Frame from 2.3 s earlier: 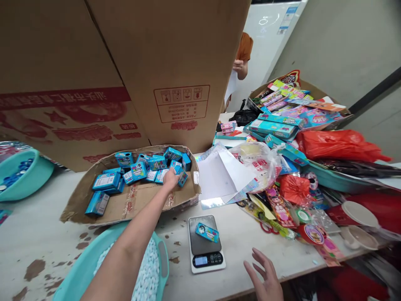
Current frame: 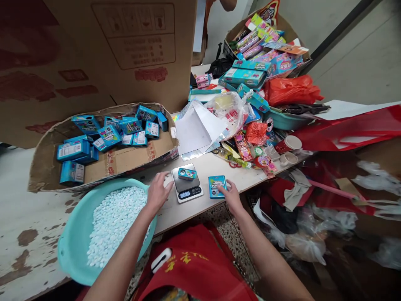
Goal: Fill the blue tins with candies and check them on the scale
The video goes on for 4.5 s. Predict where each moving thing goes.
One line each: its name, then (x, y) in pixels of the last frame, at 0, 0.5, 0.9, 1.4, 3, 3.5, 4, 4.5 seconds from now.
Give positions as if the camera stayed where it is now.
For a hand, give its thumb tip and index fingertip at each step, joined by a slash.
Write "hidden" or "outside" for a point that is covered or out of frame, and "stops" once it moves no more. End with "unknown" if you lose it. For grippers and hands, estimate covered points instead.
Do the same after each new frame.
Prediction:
blue candy tin: (187, 174) (186, 174) (181, 189) (131, 209) outside outside hidden hidden
blue candy tin: (217, 186) (216, 180) (213, 187) (213, 187) (221, 187) (223, 187) (198, 193) (137, 219)
left hand: (172, 181)/(171, 174) (188, 179)/(185, 172) (176, 189)/(176, 181) (115, 203)/(124, 196) unknown
right hand: (218, 185)/(225, 180) (225, 172)/(223, 177) (185, 196)/(187, 183) (139, 212)/(144, 199) (215, 186)/(216, 184) (214, 191)/(228, 182) (189, 201)/(198, 190) (119, 237)/(127, 220)

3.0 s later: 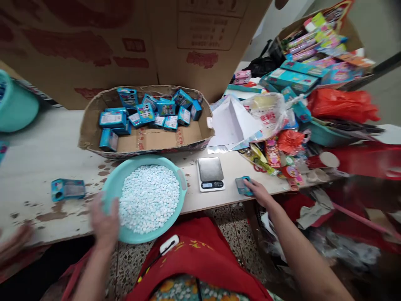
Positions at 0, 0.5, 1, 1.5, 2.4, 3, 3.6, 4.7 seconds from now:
blue candy tin: (244, 186) (245, 186) (228, 184) (171, 193) (160, 195) (161, 192) (171, 188) (159, 193)
right hand: (244, 182)/(243, 181) (240, 187)/(254, 182) (228, 188)/(235, 181) (162, 204)/(167, 192) (151, 205)/(153, 193) (152, 200)/(154, 188) (165, 200)/(170, 185) (154, 202)/(155, 192)

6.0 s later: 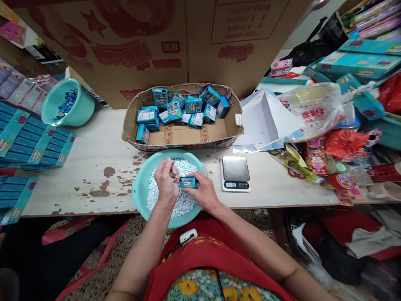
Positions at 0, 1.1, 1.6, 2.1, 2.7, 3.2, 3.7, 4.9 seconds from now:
blue candy tin: (187, 182) (192, 184) (241, 164) stops
blue candy tin: (210, 113) (210, 113) (210, 113) (212, 110) (191, 190) (199, 182) (182, 182) (184, 179)
left hand: (169, 158)/(171, 164) (173, 175)/(172, 172) (212, 115)/(206, 110) (220, 110)/(213, 108) (172, 162)/(167, 159) (179, 173)/(177, 179) (158, 161)/(164, 167) (161, 156)/(169, 162)
right hand: (183, 188)/(186, 177) (191, 190)/(195, 177) (245, 163)/(248, 159) (263, 159)/(272, 149) (192, 196)/(196, 185) (194, 186)/(199, 177) (176, 185)/(177, 176) (178, 182)/(180, 172)

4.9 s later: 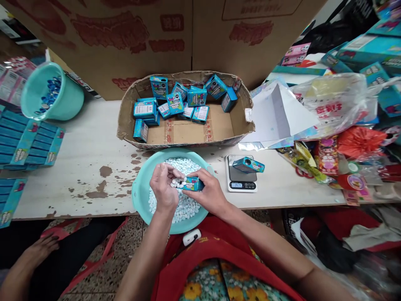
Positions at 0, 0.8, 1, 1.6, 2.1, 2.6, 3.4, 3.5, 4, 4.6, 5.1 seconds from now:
blue candy tin: (249, 165) (249, 165) (249, 165) (249, 165) (249, 165) (249, 165) (249, 165) (249, 165) (249, 165) (249, 165) (215, 176)
blue candy tin: (189, 183) (203, 184) (207, 183) (188, 187) (188, 186) (187, 186) (187, 189) (200, 193) (283, 193) (282, 181) (282, 181)
left hand: (165, 163)/(174, 169) (180, 158)/(180, 159) (198, 172)/(195, 171) (165, 171)/(169, 176) (163, 167)/(167, 176) (163, 166)/(164, 168) (162, 167)/(160, 169) (161, 163)/(163, 164) (178, 166)/(176, 169) (198, 179)/(193, 183) (171, 163)/(173, 173)
right hand: (184, 190)/(186, 178) (199, 192)/(203, 178) (199, 191)/(204, 176) (183, 193)/(185, 183) (182, 194)/(184, 184) (181, 193)/(183, 183) (183, 199)/(187, 186) (198, 204)/(202, 189) (286, 195)/(296, 191) (265, 175)/(280, 165) (217, 183)/(221, 171)

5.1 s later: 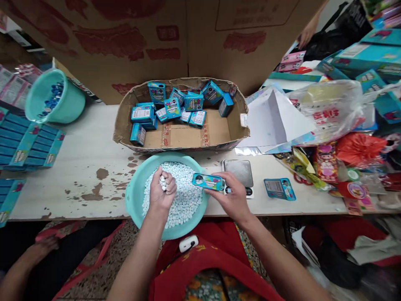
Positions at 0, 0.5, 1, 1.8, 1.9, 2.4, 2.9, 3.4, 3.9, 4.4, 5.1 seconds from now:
blue candy tin: (208, 181) (188, 184) (235, 178) (247, 171) (247, 171) (247, 171) (262, 174) (181, 188) outside stops
blue candy tin: (142, 114) (142, 114) (142, 114) (158, 115) (184, 156) (236, 216) (257, 219) (246, 210) (212, 200) (200, 191) (183, 194)
left hand: (163, 168)/(165, 177) (152, 159)/(160, 174) (163, 169)/(159, 163) (165, 121)/(160, 118) (186, 168)/(187, 148) (209, 174)/(208, 166) (250, 177)/(256, 171) unknown
right hand: (207, 189)/(212, 177) (183, 190)/(187, 179) (233, 181)/(243, 174) (265, 187)/(275, 179) (236, 185)/(233, 175) (238, 212)/(234, 206) (259, 217)/(256, 210) (250, 204)/(247, 200) (215, 195)/(216, 187) (195, 197)/(201, 187) (175, 204)/(176, 191)

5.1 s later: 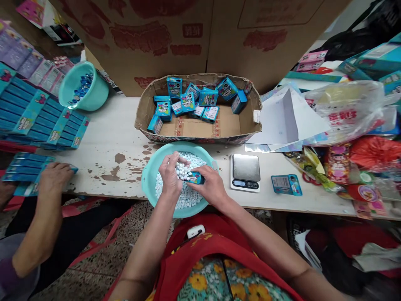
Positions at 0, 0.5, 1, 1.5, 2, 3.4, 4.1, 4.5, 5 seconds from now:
blue candy tin: (195, 177) (196, 176) (196, 176) (199, 174) (204, 171) (196, 178) (201, 175) (203, 175) (258, 168)
left hand: (176, 155)/(177, 161) (176, 152)/(179, 159) (177, 153)/(181, 160) (174, 152)/(176, 155) (191, 173)/(190, 172) (181, 156)/(184, 166) (187, 151)/(189, 160) (199, 151)/(200, 159) (191, 156)/(189, 162)
right hand: (189, 184)/(190, 173) (190, 182)/(191, 170) (189, 182)/(190, 171) (196, 182)/(198, 170) (199, 177)/(203, 165) (191, 185)/(194, 173) (196, 182)/(199, 170) (197, 179)/(200, 169) (255, 172)/(261, 166)

